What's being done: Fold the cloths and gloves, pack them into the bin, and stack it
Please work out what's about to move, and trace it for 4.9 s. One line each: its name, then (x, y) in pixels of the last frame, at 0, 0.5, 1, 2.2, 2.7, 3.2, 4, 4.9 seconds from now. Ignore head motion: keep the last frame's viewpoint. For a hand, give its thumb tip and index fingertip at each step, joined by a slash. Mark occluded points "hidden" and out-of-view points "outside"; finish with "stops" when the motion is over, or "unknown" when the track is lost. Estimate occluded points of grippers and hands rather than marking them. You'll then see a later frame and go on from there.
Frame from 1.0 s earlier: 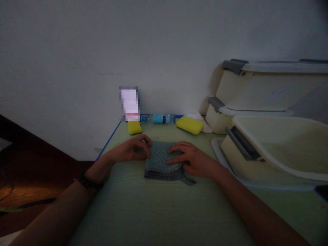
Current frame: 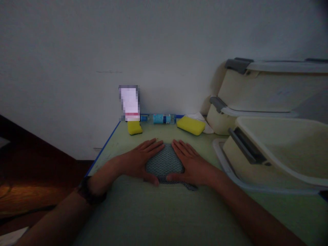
teal woven cloth with loop: (165, 163) (165, 161) (165, 171) (168, 149) (168, 146) (166, 148) (165, 148) (162, 149)
left hand: (155, 185)/(164, 146) (158, 159)/(162, 144) (159, 154)/(155, 153) (161, 150)/(162, 138) (161, 149)/(162, 137) (156, 160)/(159, 153) (157, 162)/(159, 156) (155, 167)/(160, 161)
right hand: (170, 180)/(172, 144) (171, 161)/(175, 142) (173, 155)/(174, 142) (176, 155)/(172, 146) (178, 152)/(174, 143) (177, 152)/(179, 137) (170, 160)/(170, 160) (173, 161)/(166, 160)

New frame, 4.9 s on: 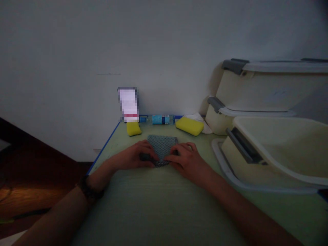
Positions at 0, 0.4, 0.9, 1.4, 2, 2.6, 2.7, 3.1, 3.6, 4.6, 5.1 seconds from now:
teal woven cloth with loop: (161, 150) (161, 148) (161, 150) (161, 150) (162, 153) (165, 157) (165, 154) (163, 153) (165, 152) (167, 149) (168, 149)
left hand: (154, 168)/(159, 162) (154, 161)/(156, 160) (155, 160)/(156, 159) (155, 169)/(155, 166) (162, 164)/(162, 142) (157, 154)/(155, 134) (158, 153)/(156, 135) (157, 148)/(159, 140) (158, 152)/(161, 144) (151, 145)/(155, 140) (153, 147)/(147, 148)
right hand: (171, 162)/(165, 161) (178, 160)/(164, 153) (173, 156)/(169, 157) (174, 162)/(169, 164) (168, 153)/(169, 144) (174, 150)/(177, 143) (175, 149)/(180, 140) (174, 154)/(170, 143) (177, 152)/(172, 147) (181, 146)/(174, 144) (184, 143)/(182, 145)

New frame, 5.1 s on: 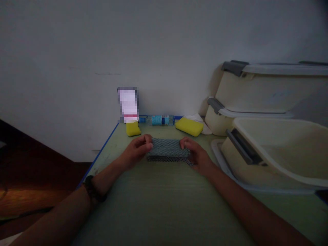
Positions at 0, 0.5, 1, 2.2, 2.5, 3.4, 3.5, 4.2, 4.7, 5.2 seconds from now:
teal woven cloth with loop: (168, 150) (165, 148) (163, 148) (162, 161) (165, 160) (254, 100) (284, 98) outside (220, 145) (214, 134)
open cream plastic bin: (280, 154) (280, 154) (280, 154) (280, 154) (280, 154) (280, 154) (280, 154) (253, 157) (204, 152) (199, 159)
left hand: (153, 148)/(147, 149) (161, 158)/(160, 146) (156, 159)/(153, 160) (158, 168)/(163, 159) (162, 167)/(165, 157) (202, 144)/(199, 153) (214, 126)/(210, 131) (213, 135)/(201, 118) (170, 133)/(165, 116) (165, 128)/(166, 125)
right hand: (184, 144)/(182, 145) (172, 153)/(174, 144) (176, 143)/(173, 143) (193, 132)/(183, 136) (172, 151)/(168, 145) (270, 87)/(248, 84) (307, 76)/(279, 78) outside (221, 135)/(212, 131) (214, 123)/(205, 118)

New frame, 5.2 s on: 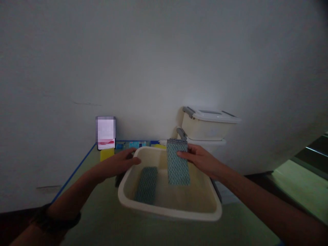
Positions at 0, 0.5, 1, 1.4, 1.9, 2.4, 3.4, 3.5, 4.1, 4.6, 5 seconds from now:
teal woven cloth with loop: (178, 163) (168, 150) (178, 162) (166, 181) (168, 186) (167, 184) (178, 178) (179, 179) (177, 175) (178, 174) (176, 183)
open cream plastic bin: (170, 184) (173, 190) (170, 195) (170, 188) (170, 190) (175, 194) (188, 192) (188, 192) (191, 192) (190, 193) (188, 192)
left hand: (142, 158)/(143, 154) (161, 161)/(161, 159) (143, 152)/(142, 152) (143, 152)/(141, 150) (143, 152)/(141, 150) (146, 155)/(144, 154) (153, 158)/(150, 157) stops
right hand: (178, 155)/(172, 150) (173, 147)/(168, 140) (181, 162)/(175, 154) (171, 185)/(166, 188) (177, 178)/(169, 175) (170, 187)/(175, 195) (180, 171)/(185, 171) (180, 173)/(186, 173) (173, 189)/(177, 188) (174, 203)/(171, 206) (187, 200)/(187, 194)

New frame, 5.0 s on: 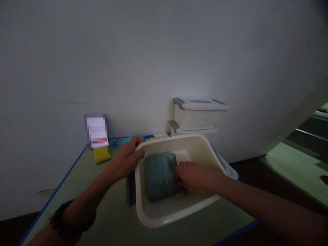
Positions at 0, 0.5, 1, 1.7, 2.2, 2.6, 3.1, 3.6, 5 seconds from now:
teal woven cloth with loop: (170, 173) (205, 172) (209, 162) (206, 162) stops
open cream plastic bin: (178, 179) (209, 166) (208, 162) (222, 161) stops
large yellow sponge: (150, 139) (150, 139) (150, 139) (155, 144) (156, 151) stops
white cotton glove: hidden (161, 137) (161, 137) (161, 137) (161, 137) (158, 137) (152, 140) (143, 154) hidden
left hand: (143, 151)/(142, 151) (180, 146)/(181, 145) (181, 137)/(180, 143) (131, 158)/(130, 164) (133, 159)/(133, 158) (133, 159)/(133, 157) (133, 160)/(133, 156) (134, 164)/(134, 157) unknown
right hand: (180, 187)/(180, 182) (205, 157)/(209, 159) (202, 147)/(205, 152) (150, 154)/(150, 148) (161, 145)/(160, 142) (155, 138)/(158, 135) (153, 139)/(155, 135) (143, 162)/(144, 164) (149, 172)/(146, 164)

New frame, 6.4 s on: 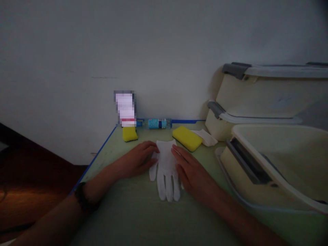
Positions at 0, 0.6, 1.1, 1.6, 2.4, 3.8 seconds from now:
white cotton glove: (167, 167) (164, 174) (167, 185) (172, 188) stops
left hand: (155, 160)/(161, 154) (160, 158)/(159, 151) (166, 160)/(164, 153) (167, 159)/(164, 157) (161, 160)/(164, 159) (163, 157)/(164, 154)
right hand: (178, 167)/(172, 151) (174, 165)/(175, 153) (176, 160)/(175, 162) (177, 162)/(177, 153) (177, 162)/(179, 161) (182, 156)/(180, 152)

